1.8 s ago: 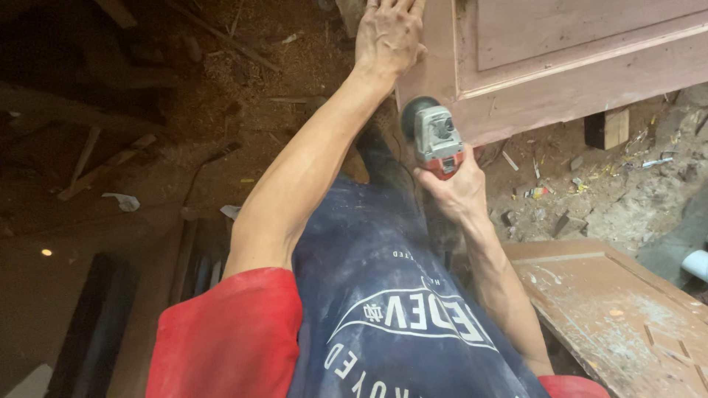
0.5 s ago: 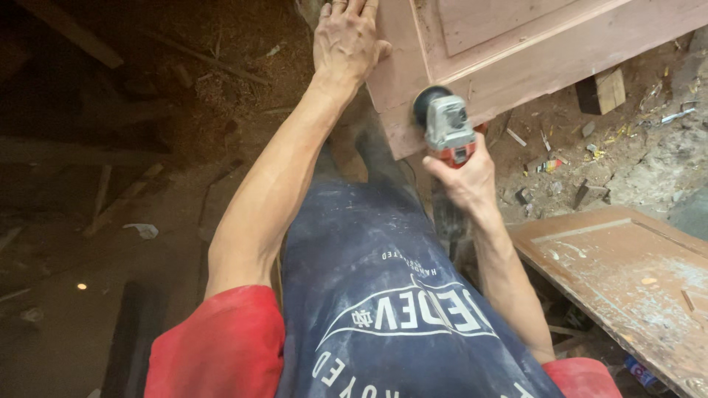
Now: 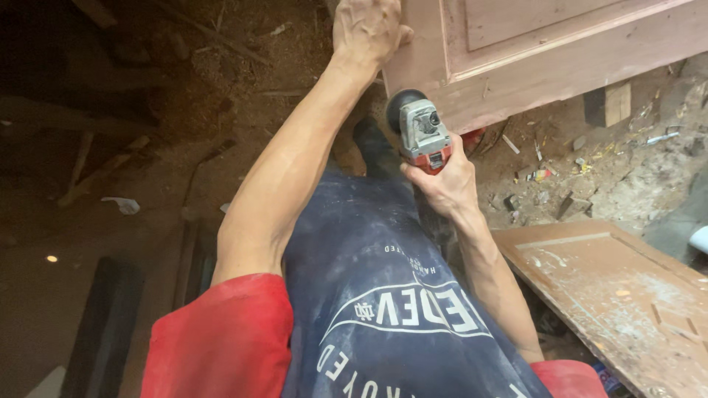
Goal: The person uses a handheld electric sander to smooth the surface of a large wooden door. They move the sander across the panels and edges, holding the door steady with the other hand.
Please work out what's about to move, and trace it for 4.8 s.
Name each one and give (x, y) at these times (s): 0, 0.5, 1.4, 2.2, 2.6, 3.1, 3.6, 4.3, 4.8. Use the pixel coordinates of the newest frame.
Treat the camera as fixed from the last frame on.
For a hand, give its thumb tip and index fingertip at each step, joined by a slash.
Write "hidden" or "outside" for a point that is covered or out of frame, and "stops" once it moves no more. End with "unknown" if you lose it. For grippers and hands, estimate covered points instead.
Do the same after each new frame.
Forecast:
corded grey and red electric sander: (428, 153) (424, 150) (439, 139) (473, 140) (423, 162) (451, 143) (422, 145) (476, 146) (439, 125)
left hand: (412, 28)/(391, 10) (408, 37)/outside (409, 29)/outside unknown
right hand: (406, 167)/(440, 133) (401, 170)/(435, 135) (414, 150)/(444, 129) (446, 155)/(477, 132) (409, 181)/(441, 138) (433, 159)/(469, 127) (404, 167)/(439, 128) (448, 156)/(474, 134) (415, 141)/(441, 112)

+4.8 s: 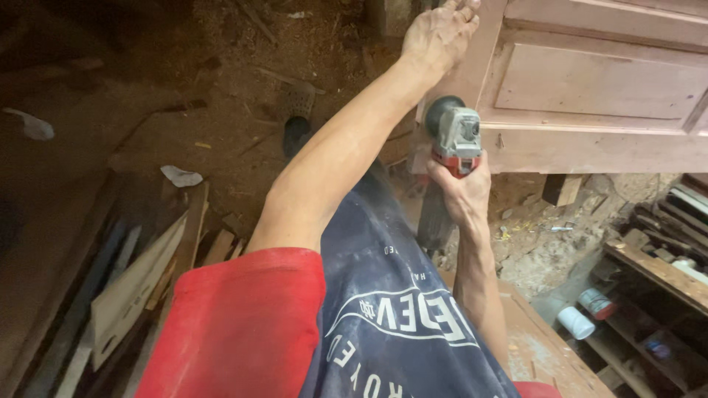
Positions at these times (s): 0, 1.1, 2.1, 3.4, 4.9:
corded grey and red electric sander: (458, 158) (433, 196) (494, 174) (471, 212) (471, 169)
left hand: (455, 32)/(474, 16) (427, 114)/(470, 14) (449, 86)/(461, 17) (448, 99)/(470, 12) (373, 99)/(375, 82)
right hand: (435, 165)/(461, 148) (422, 210)/(451, 183) (478, 185)/(498, 171) (456, 222)/(478, 206) (447, 180)/(472, 162)

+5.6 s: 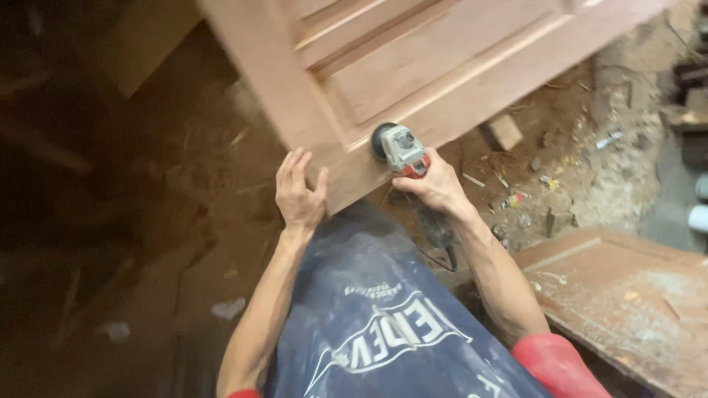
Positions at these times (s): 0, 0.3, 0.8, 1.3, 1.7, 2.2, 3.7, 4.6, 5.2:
corded grey and red electric sander: (410, 163) (490, 116) (491, 118) (378, 155) (323, 91) (358, 42) outside outside outside
left hand: (323, 171)/(306, 154) (373, 145)/(351, 116) (373, 143)/(350, 112) (287, 147)/(272, 135) (278, 126)/(260, 115) (288, 107)/(256, 97) (246, 13)/(199, 14) outside outside
right hand: (398, 183)/(415, 157) (476, 134)/(487, 117) (484, 136)/(493, 114) (382, 179)/(380, 140) (323, 120)/(328, 88) (343, 66)/(352, 46) outside outside outside

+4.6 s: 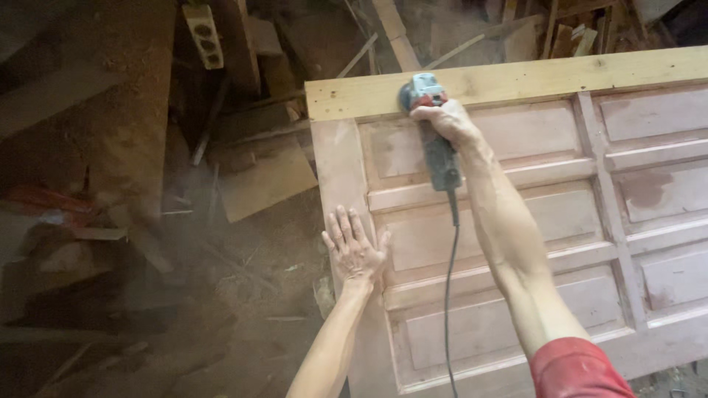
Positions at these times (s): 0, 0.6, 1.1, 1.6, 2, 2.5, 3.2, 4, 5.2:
corded grey and red electric sander: (430, 113) (432, 98) (335, 98) (393, 92) (483, 92) (462, 112) (345, 119) (361, 122) (340, 128)
right hand: (413, 115)/(418, 108) (416, 102)/(423, 94) (318, 106)/(327, 103) (378, 96)/(383, 88) (466, 95)/(470, 86) (446, 112)/(450, 103) (331, 129)/(333, 121) (347, 131)/(349, 121) (327, 143)/(326, 132)

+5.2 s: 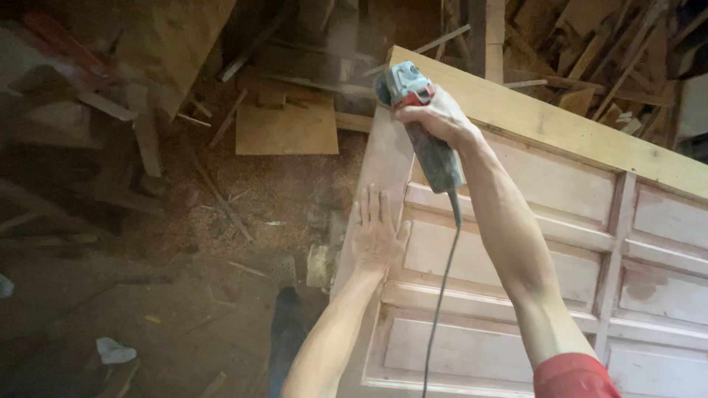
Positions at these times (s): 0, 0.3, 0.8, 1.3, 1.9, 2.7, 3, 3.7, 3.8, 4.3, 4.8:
corded grey and red electric sander: (418, 108) (438, 100) (541, 138) (622, 172) (510, 125) (475, 295) (464, 353) outside outside (489, 356) (493, 340)
left hand: (407, 224)/(381, 191) (406, 220)/(379, 188) (467, 236)/(457, 202) (497, 240)/(491, 204) (427, 332)/(423, 310) outside outside outside/(356, 379) outside/(363, 378) (410, 395)/(405, 372) (406, 384)/(403, 361)
right hand: (399, 118)/(400, 107) (419, 108)/(423, 100) (530, 137)/(530, 133) (610, 168)/(610, 162) (493, 124)/(500, 118) (462, 303)/(460, 280) (448, 367)/(453, 335) outside/(451, 374) outside/(447, 372) (473, 371)/(488, 343) (484, 360)/(494, 335)

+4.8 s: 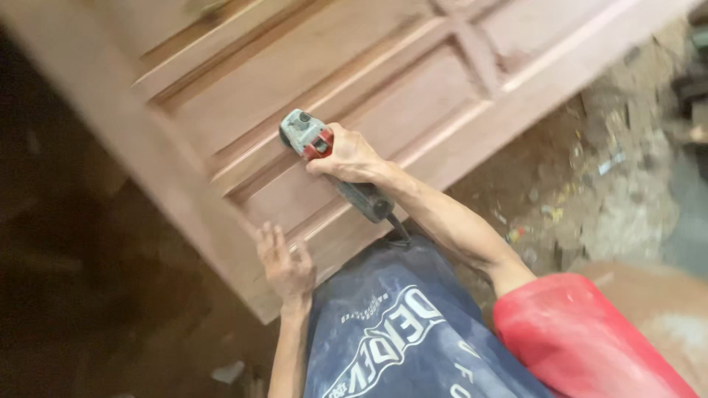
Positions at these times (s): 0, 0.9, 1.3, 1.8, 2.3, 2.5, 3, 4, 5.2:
corded grey and red electric sander: (317, 146) (540, 159) (548, 156) (571, 139) (523, 158) (563, 125) (691, 34) outside outside
left hand: (300, 239)/(279, 227) (428, 149)/(396, 131) (431, 148)/(396, 131) (433, 148)/(401, 128) (441, 151)/(407, 129) (472, 136)/(441, 111) (600, 51)/(574, 27) (638, 21)/outside outside
right hand: (313, 170)/(327, 140) (537, 174)/(538, 145) (542, 169)/(545, 146) (558, 150)/(560, 139) (522, 176)/(523, 149) (560, 139)/(561, 120) (689, 43)/(680, 36) outside outside

